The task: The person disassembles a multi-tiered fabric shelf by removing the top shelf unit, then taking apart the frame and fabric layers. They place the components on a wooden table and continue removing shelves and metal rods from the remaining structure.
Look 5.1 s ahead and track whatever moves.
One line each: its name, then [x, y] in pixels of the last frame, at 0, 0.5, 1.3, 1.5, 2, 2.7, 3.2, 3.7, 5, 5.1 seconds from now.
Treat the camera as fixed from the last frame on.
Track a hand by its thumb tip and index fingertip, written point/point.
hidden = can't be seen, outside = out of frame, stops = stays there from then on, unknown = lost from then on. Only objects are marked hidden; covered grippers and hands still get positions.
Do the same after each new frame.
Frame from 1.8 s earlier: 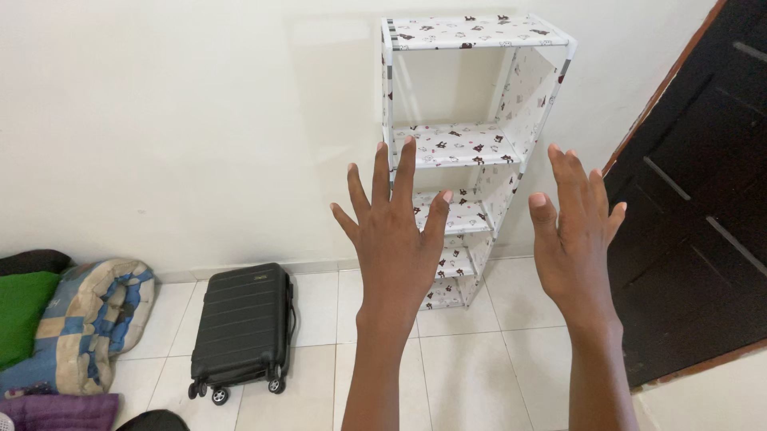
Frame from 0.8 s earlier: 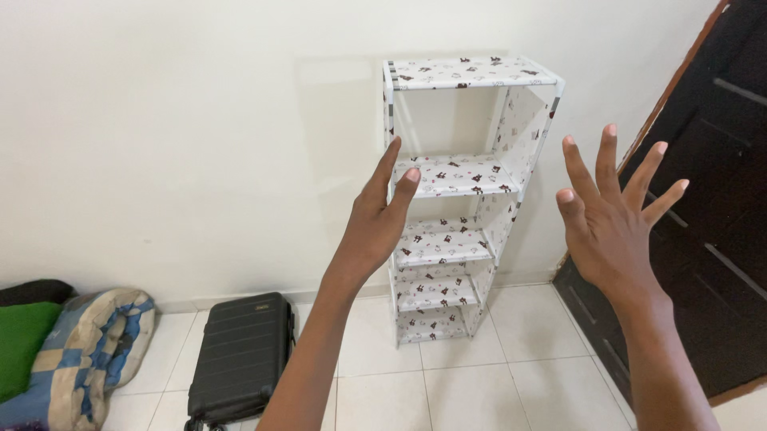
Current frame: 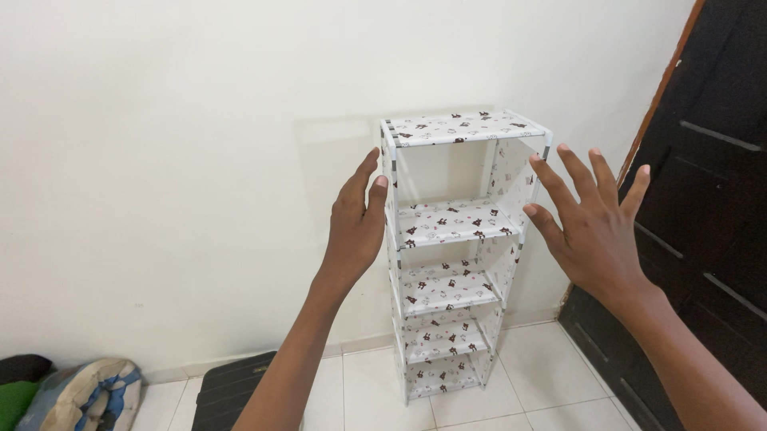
bear-print fabric shelf panel with rods: [461, 127] [461, 127] [461, 127] [451, 127] [451, 132] [450, 127] [452, 127] [455, 127] [446, 124] [447, 123]
white plastic side bracket: [388, 134] [388, 134] [388, 134] [377, 134] [376, 134] [376, 131] [379, 133] [382, 135] [372, 129] [373, 128]
left hand: [381, 178]/[376, 151] [374, 162]/[375, 159] [387, 152]/[393, 157] [384, 151]/[390, 156] [382, 150]/[389, 157] [384, 162]/[380, 153] [387, 159]/[390, 161] [391, 161]/[393, 164] [381, 150]/[384, 148] [379, 149]/[383, 148]
right hand: [528, 209]/[535, 160] [481, 178]/[480, 143] [397, 155]/[378, 150] [389, 148]/[379, 149] [387, 154]/[376, 150] [385, 152]/[377, 147] [388, 151]/[384, 153] [393, 148]/[383, 153] [386, 151]/[372, 142] [386, 148]/[374, 144]

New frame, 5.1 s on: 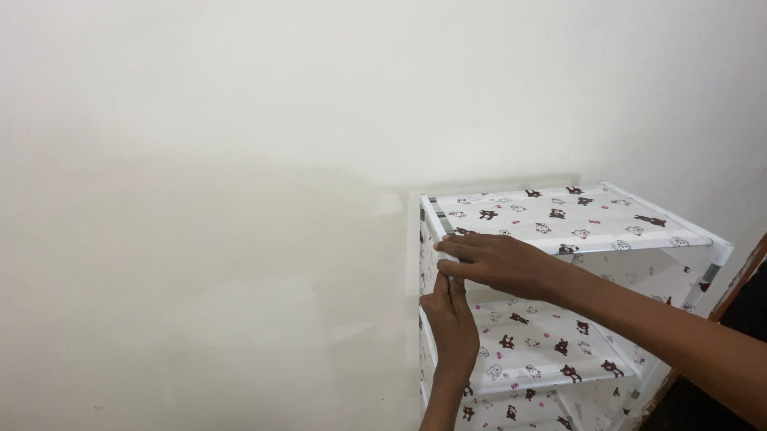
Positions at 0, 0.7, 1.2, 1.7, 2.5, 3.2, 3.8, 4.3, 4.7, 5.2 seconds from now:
bear-print fabric shelf panel with rods: [551, 218] [562, 222] [562, 222] [562, 222] [572, 225] [557, 228] [564, 227] [565, 229] [565, 226] [569, 222]
white plastic side bracket: [435, 225] [446, 231] [446, 231] [446, 231] [455, 236] [449, 237] [459, 235] [462, 236] [466, 234] [479, 232]
left hand: [456, 275]/[459, 266] [474, 273]/[442, 252] [656, 312]/[653, 280] outside [736, 289]/[735, 270] [713, 282]/[714, 273] [722, 289]/[730, 270] [723, 287]/[731, 273] [729, 293]/[728, 254] [741, 210]/[708, 206]
right hand: [466, 272]/[446, 265] [521, 284]/[519, 248] [695, 327]/[708, 302] [746, 293]/[759, 268] [741, 285]/[733, 275] [733, 287]/[726, 279] [738, 290]/[729, 280] [735, 294]/[727, 290] [734, 295]/[727, 291] [744, 310]/[721, 281]

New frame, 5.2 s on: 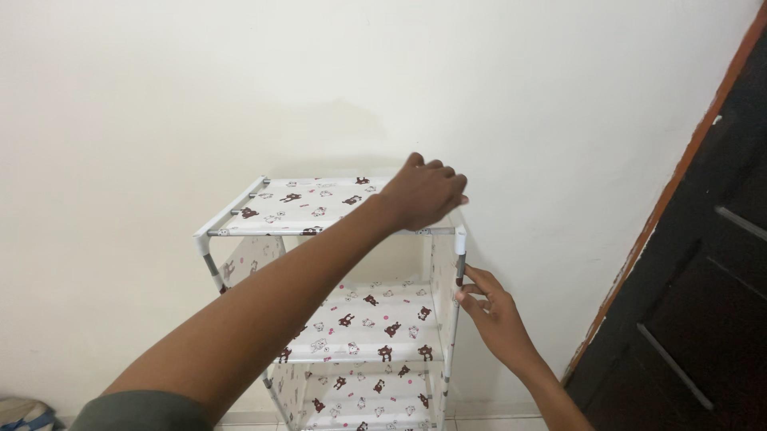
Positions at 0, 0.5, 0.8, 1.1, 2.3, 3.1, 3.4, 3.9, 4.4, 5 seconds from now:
bear-print fabric shelf panel with rods: [333, 204] [333, 204] [350, 209] [345, 215] [308, 218] [320, 212] [319, 211] [327, 195] [326, 228] [344, 223]
white plastic side bracket: [231, 207] [231, 207] [234, 206] [231, 211] [212, 203] [228, 197] [230, 196] [234, 187] [233, 195] [229, 199]
left hand: [465, 198]/[450, 193] [427, 166]/[422, 160] [444, 154]/[435, 154] [454, 158]/[440, 167] [432, 190]/[422, 189] [438, 178]/[432, 169] [437, 174]/[433, 170] [439, 124]/[423, 102] [443, 185]/[427, 181] [353, 150]/[350, 143]
right hand: [459, 294]/[458, 266] [485, 236]/[479, 227] [472, 209]/[472, 202] [449, 194]/[453, 179] [431, 195]/[430, 201] [438, 190]/[432, 191] [440, 191]/[433, 192] [437, 185]/[435, 193] [431, 188]/[430, 199] [429, 145]/[426, 137]

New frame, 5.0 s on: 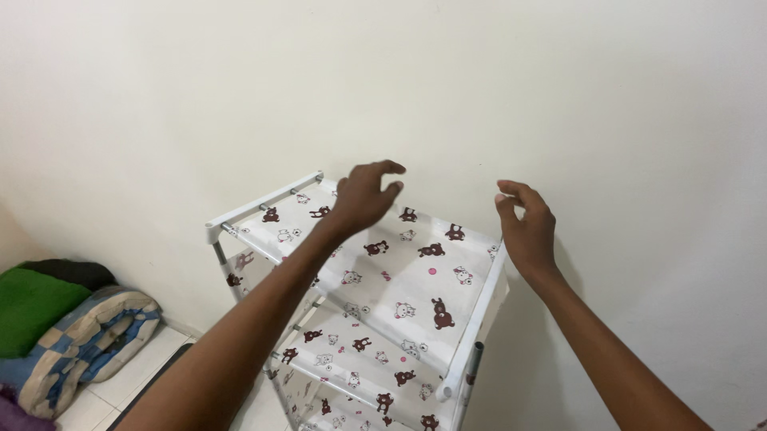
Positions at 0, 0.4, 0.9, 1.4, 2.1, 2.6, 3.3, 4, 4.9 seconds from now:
bear-print fabric shelf panel with rods: [378, 263] [378, 263] [412, 274] [420, 286] [431, 273] [434, 254] [398, 230] [414, 212] [485, 386]
white plastic side bracket: [266, 200] [266, 200] [278, 206] [291, 220] [305, 217] [296, 214] [263, 185] [262, 166] [287, 218]
left hand: [398, 184]/[401, 173] [302, 154]/[308, 147] [274, 161]/[288, 168] [322, 187]/[334, 189] [325, 183]/[336, 185] [326, 178]/[338, 178] [285, 156]/[309, 154] [270, 137]/[296, 155] [252, 217]/[300, 219]
right hand: [500, 197]/[502, 185] [344, 164]/[350, 155] [306, 166]/[323, 167] [314, 170]/[334, 181] [323, 170]/[332, 185] [317, 167]/[328, 175] [306, 119]/[338, 135] [461, 254]/[495, 255] outside

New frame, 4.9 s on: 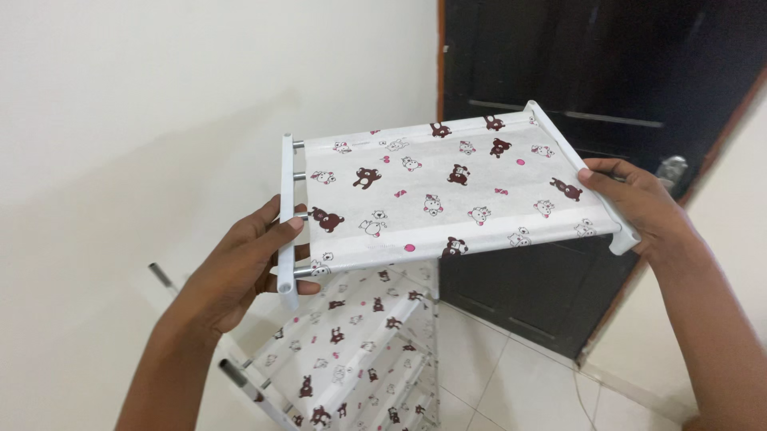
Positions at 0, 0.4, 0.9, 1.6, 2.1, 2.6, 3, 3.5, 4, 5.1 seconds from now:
bear-print fabric shelf panel with rods: [446, 189] [729, 198] outside outside outside outside outside outside outside outside
white plastic side bracket: [286, 215] [525, 181] outside outside outside outside outside outside outside outside
left hand: [300, 217]/[303, 201] [555, 186]/[557, 170] outside outside outside outside outside outside outside outside
right hand: [584, 176]/[580, 171] outside outside unknown

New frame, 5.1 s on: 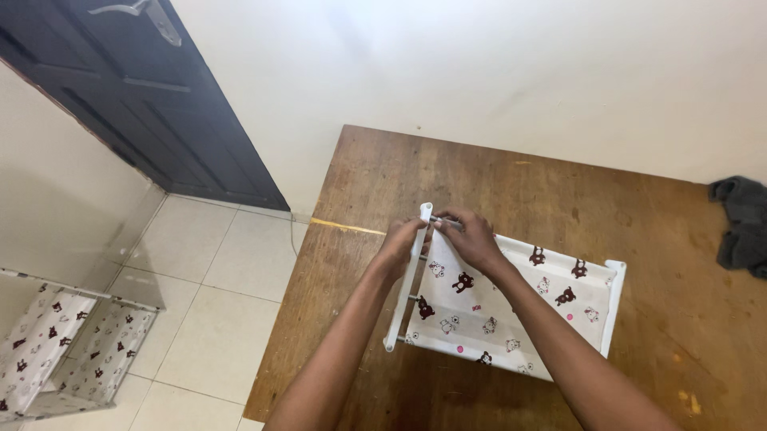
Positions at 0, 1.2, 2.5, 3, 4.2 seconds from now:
bear-print fabric shelf panel with rods: [515, 304] [549, 294] [517, 292] [516, 297] [529, 245]
white plastic side bracket: [409, 278] [422, 273] [414, 265] [414, 270] [416, 188]
left hand: [426, 217]/[432, 225] [433, 227]/[425, 222] [419, 310]/[414, 308] [423, 304]/[422, 311] [369, 188]/[359, 192]
right hand: [438, 224]/[437, 216] [446, 228]/[447, 221] [434, 325]/[423, 311] [427, 321]/[427, 310] [473, 199]/[474, 199]

